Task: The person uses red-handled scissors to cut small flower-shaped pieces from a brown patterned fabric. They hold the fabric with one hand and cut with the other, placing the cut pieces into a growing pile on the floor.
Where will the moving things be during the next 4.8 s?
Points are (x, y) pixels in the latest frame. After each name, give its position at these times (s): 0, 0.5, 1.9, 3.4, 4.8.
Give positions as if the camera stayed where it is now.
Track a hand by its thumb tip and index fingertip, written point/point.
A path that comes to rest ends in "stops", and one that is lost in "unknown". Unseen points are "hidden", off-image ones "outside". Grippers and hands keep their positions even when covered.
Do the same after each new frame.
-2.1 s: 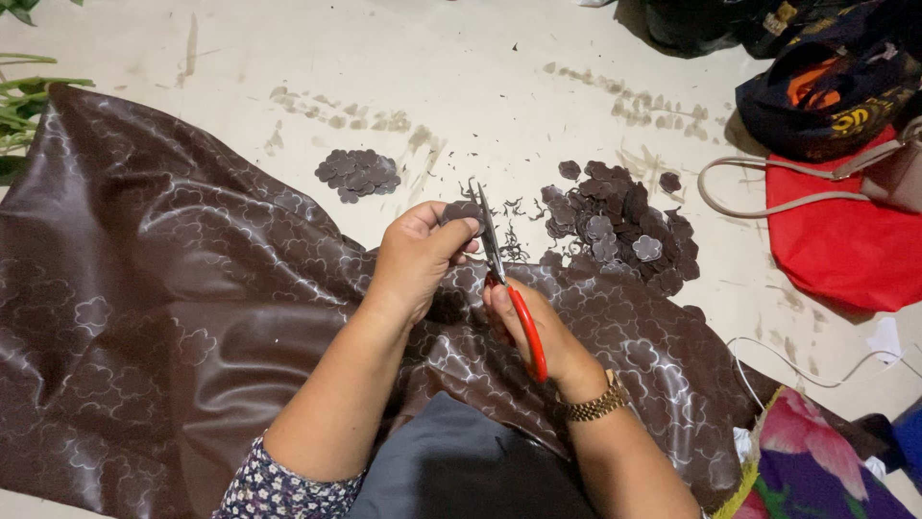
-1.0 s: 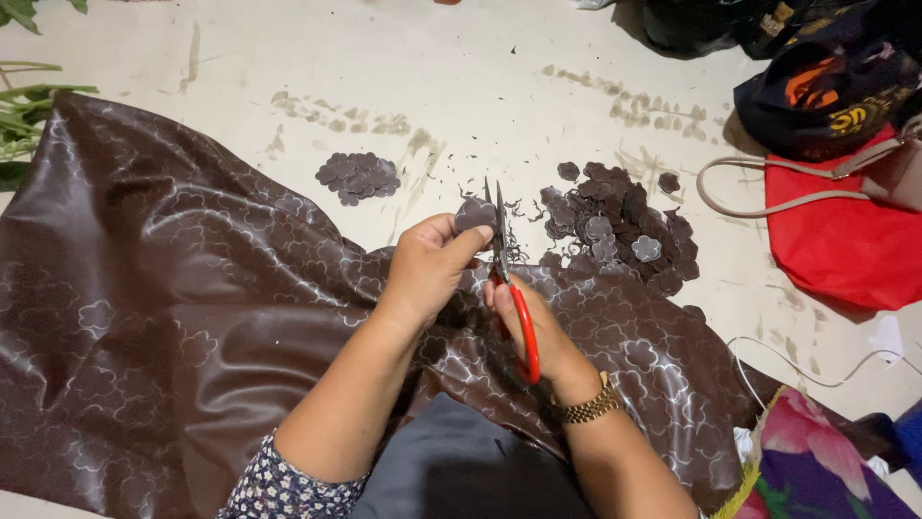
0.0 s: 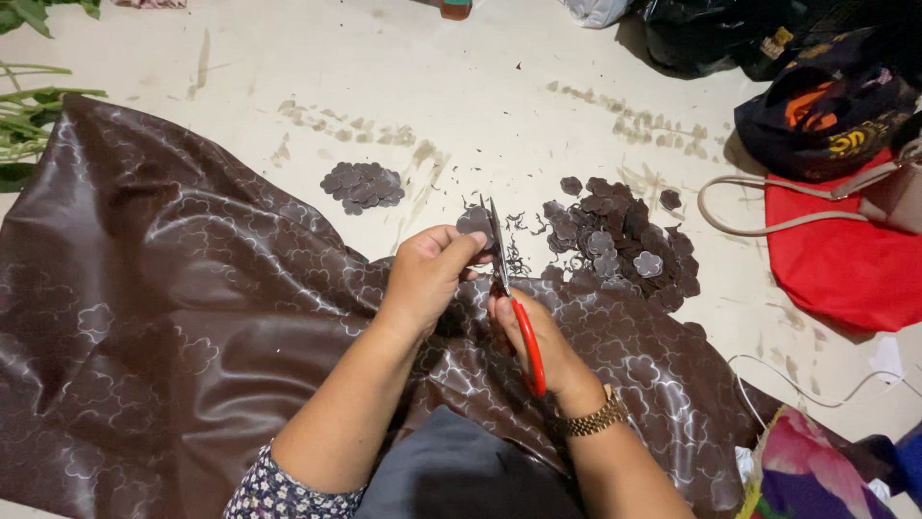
small brown flower-shaped fabric piece: (475, 226) (478, 231) (477, 231) (485, 241) (490, 255)
left hand: (480, 237)/(480, 253) (481, 242)/(474, 260) (477, 243)/(481, 253) (486, 249)/(489, 249) (490, 255)/(493, 258)
right hand: (502, 297)/(494, 321) (497, 306)/(491, 322) (501, 304)/(491, 326) (508, 320)/(482, 322) (510, 316)/(487, 319)

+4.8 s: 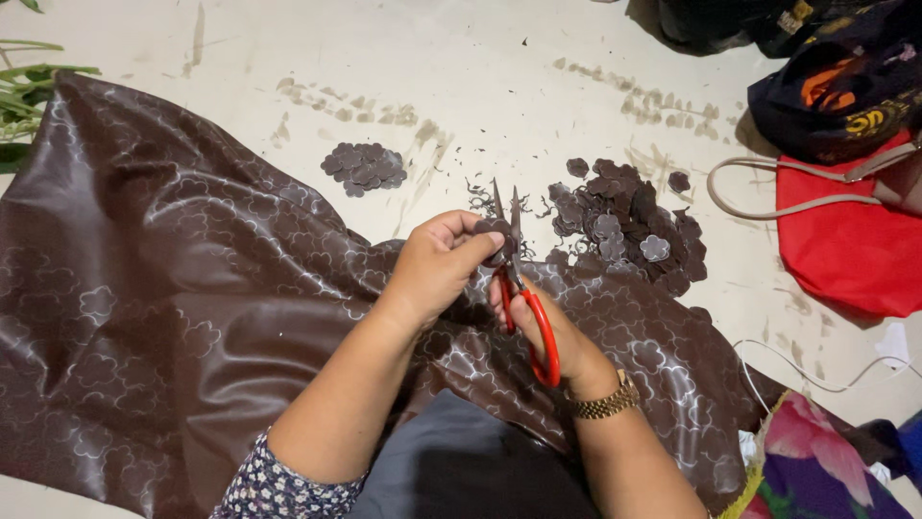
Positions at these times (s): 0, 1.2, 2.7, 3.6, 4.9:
small brown flower-shaped fabric piece: (494, 238) (501, 231) (487, 231) (479, 228) (482, 218)
left hand: (494, 238)/(497, 241) (502, 230)/(501, 242) (488, 231)/(493, 211) (487, 228)/(490, 208) (495, 224)/(493, 218)

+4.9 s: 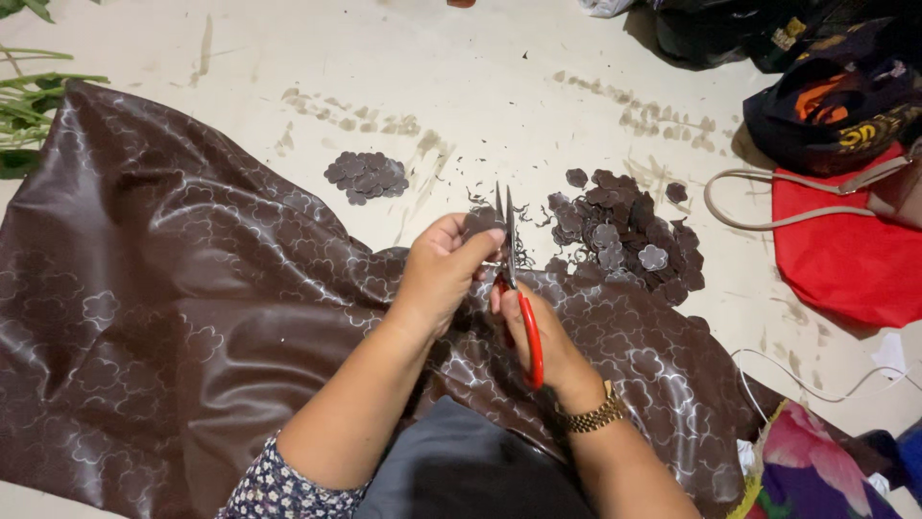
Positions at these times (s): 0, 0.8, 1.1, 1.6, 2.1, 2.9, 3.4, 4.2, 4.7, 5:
left hand: (496, 233)/(494, 227) (486, 233)/(489, 237) (484, 235)/(487, 237) (490, 232)/(497, 236) (486, 237)/(493, 244) (480, 239)/(484, 245) (476, 235)/(481, 242) (477, 240)/(481, 246) (478, 234)/(482, 235) (484, 238)/(485, 238)

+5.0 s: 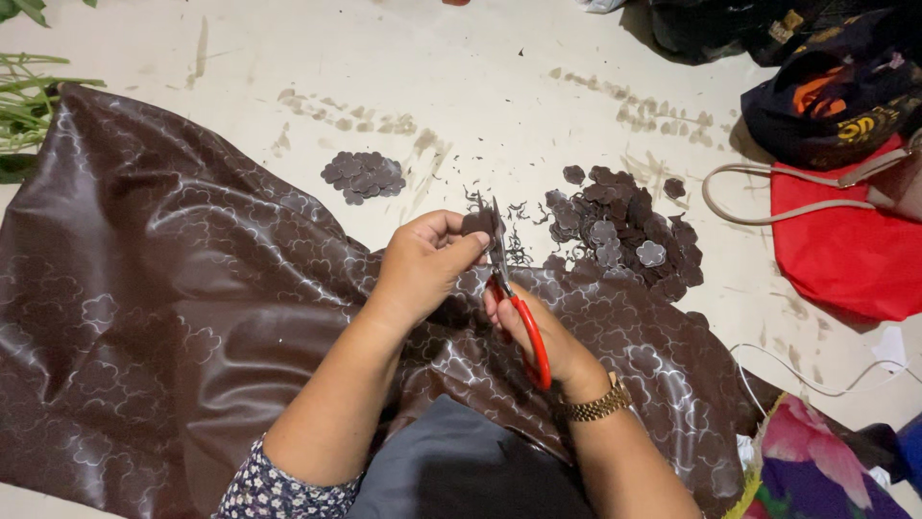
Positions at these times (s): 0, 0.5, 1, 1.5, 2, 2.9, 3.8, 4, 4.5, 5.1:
small brown flower-shaped fabric piece: (478, 225) (475, 224) (480, 227) (482, 226) (490, 241) (488, 240) (483, 230) (479, 231) (477, 235) (472, 237)

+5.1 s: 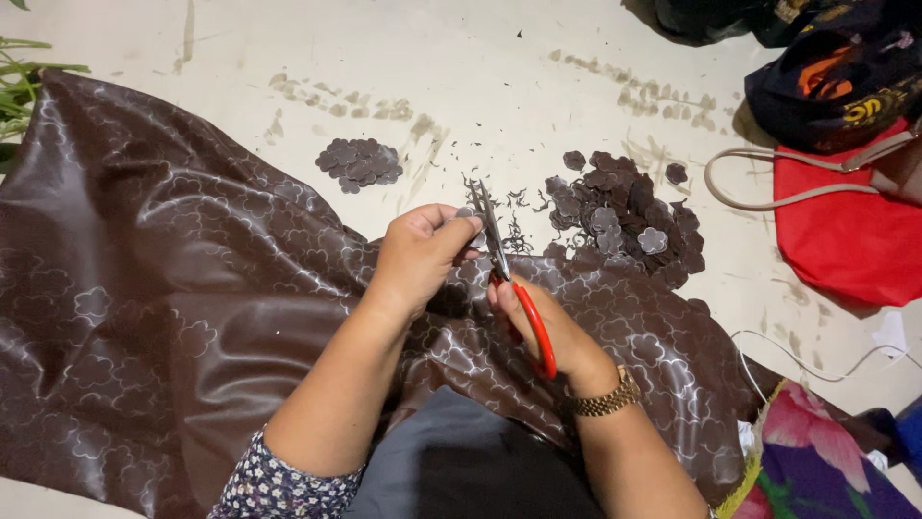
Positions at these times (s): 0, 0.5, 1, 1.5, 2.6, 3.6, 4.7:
small brown flower-shaped fabric piece: (471, 225) (469, 221) (463, 217) (471, 215) (467, 211) stops
left hand: (475, 221)/(478, 229) (474, 226)/(478, 224) (471, 225)/(471, 224) (478, 224)/(477, 215) (476, 220)/(472, 210) (477, 218)/(465, 197) (466, 219)/(446, 194)
right hand: (502, 283)/(496, 310) (503, 279)/(501, 304) (491, 293)/(486, 303) (493, 300)/(482, 308) (503, 287)/(492, 311) (496, 284)/(484, 308) (494, 290)/(489, 312)

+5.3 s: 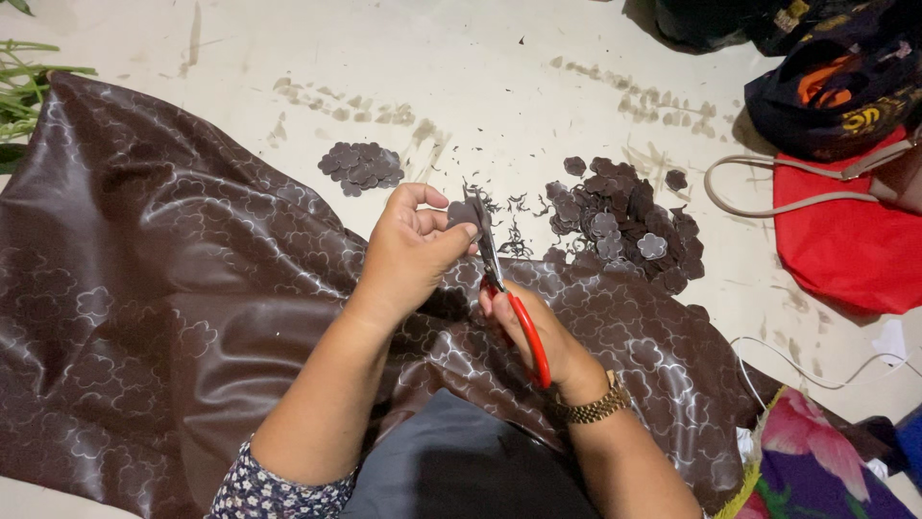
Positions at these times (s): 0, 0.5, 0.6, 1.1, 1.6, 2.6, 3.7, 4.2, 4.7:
small brown flower-shaped fabric piece: (465, 216) (469, 221) (469, 221) (473, 215) (486, 215) (490, 223) stops
left hand: (467, 228)/(445, 204) (472, 234)/(452, 206) (471, 233)/(452, 207) (476, 227)/(454, 207) (491, 226)/(483, 210) (492, 230)/(488, 229) (492, 233)/(493, 237) (491, 229)/(491, 227) (492, 230)/(493, 229)
right hand: (499, 293)/(490, 317) (491, 302)/(487, 315) (493, 300)/(488, 315) (499, 291)/(491, 309) (504, 290)/(495, 303) (513, 304)/(491, 307) (515, 306)/(487, 306) (516, 293)/(499, 308) (515, 293)/(497, 309)

